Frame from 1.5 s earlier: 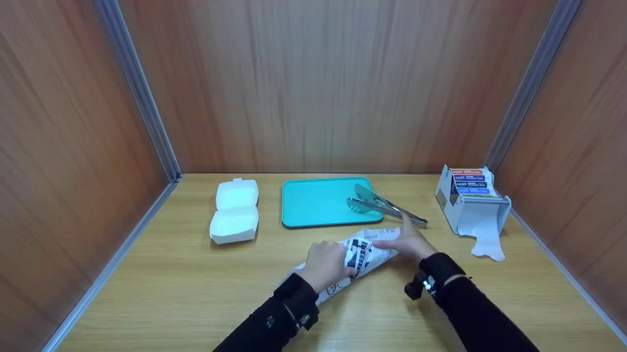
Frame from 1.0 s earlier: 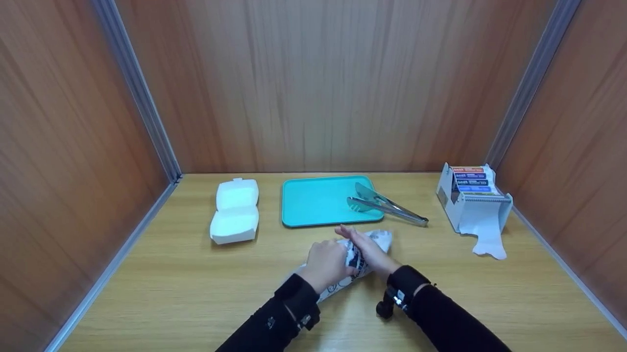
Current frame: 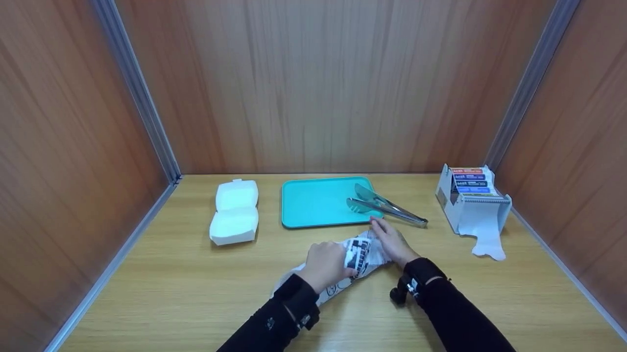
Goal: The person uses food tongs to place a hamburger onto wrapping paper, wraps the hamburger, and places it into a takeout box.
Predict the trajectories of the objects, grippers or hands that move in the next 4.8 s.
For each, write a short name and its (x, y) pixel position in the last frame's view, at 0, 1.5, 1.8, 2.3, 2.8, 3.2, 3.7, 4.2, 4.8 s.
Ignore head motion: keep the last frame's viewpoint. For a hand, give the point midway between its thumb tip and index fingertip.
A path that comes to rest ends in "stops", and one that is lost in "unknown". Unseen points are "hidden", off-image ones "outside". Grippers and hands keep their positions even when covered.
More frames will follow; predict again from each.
hamburger in printed white wrapping paper: (343, 262) (342, 268) (339, 271) (331, 276) (320, 276) (323, 276) (324, 276) (324, 276) (332, 273)
left hand: (344, 270) (351, 264) (347, 260) (333, 241) (320, 249) (325, 256) (321, 259) (321, 258) (343, 239)
right hand: (369, 220) (357, 232) (346, 235) (331, 250) (327, 265) (330, 260) (335, 251) (331, 260) (333, 258)

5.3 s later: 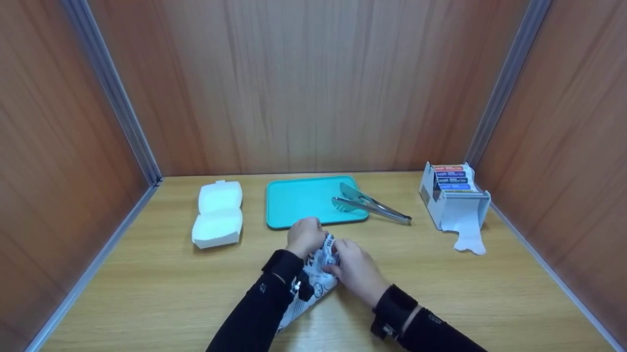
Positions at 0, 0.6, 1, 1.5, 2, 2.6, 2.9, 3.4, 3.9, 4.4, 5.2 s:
hamburger in printed white wrapping paper: (317, 274) (318, 271) (318, 271) (320, 271) (319, 271) (314, 272) (314, 263) (313, 264) (302, 264) (300, 264) (303, 254)
left hand: (316, 233) (320, 235) (317, 234) (318, 236) (320, 237) (315, 227) (310, 238) (308, 249) (264, 273) (263, 271) (263, 258)
right hand: (322, 260) (320, 259) (316, 261) (316, 262) (316, 262) (315, 260) (321, 256) (315, 252) (316, 255) (315, 254) (319, 246)

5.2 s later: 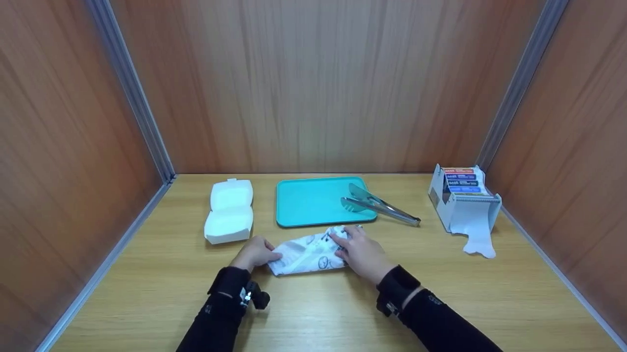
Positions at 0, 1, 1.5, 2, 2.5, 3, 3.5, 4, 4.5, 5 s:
hamburger in printed white wrapping paper: (312, 252) (313, 250) (317, 249) (324, 248) (334, 247) (343, 246) stops
left hand: (272, 255) (290, 244) (291, 237) (303, 230) (315, 230) (336, 224) (347, 230) (353, 243) stops
right hand: (328, 245) (324, 247) (319, 252) (322, 256) (322, 255) (330, 249) (350, 227) (361, 230) (363, 240) (357, 243)

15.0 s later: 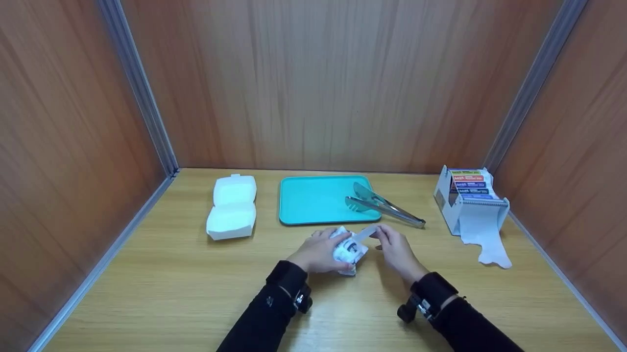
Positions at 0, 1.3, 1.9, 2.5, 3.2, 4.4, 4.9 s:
hamburger in printed white wrapping paper: (345, 251) (342, 251) (339, 251) (340, 251) (340, 251) (336, 249) (329, 249)
yellow sticker label: (363, 235) (355, 246) (353, 249) (353, 249) (354, 246) hidden hidden
left hand: (348, 250) (348, 250) (348, 247) (346, 242) (346, 243) (340, 236) (317, 221)
right hand: (368, 231) (353, 251) (351, 259) (352, 270) (350, 250) (342, 228) (323, 230)

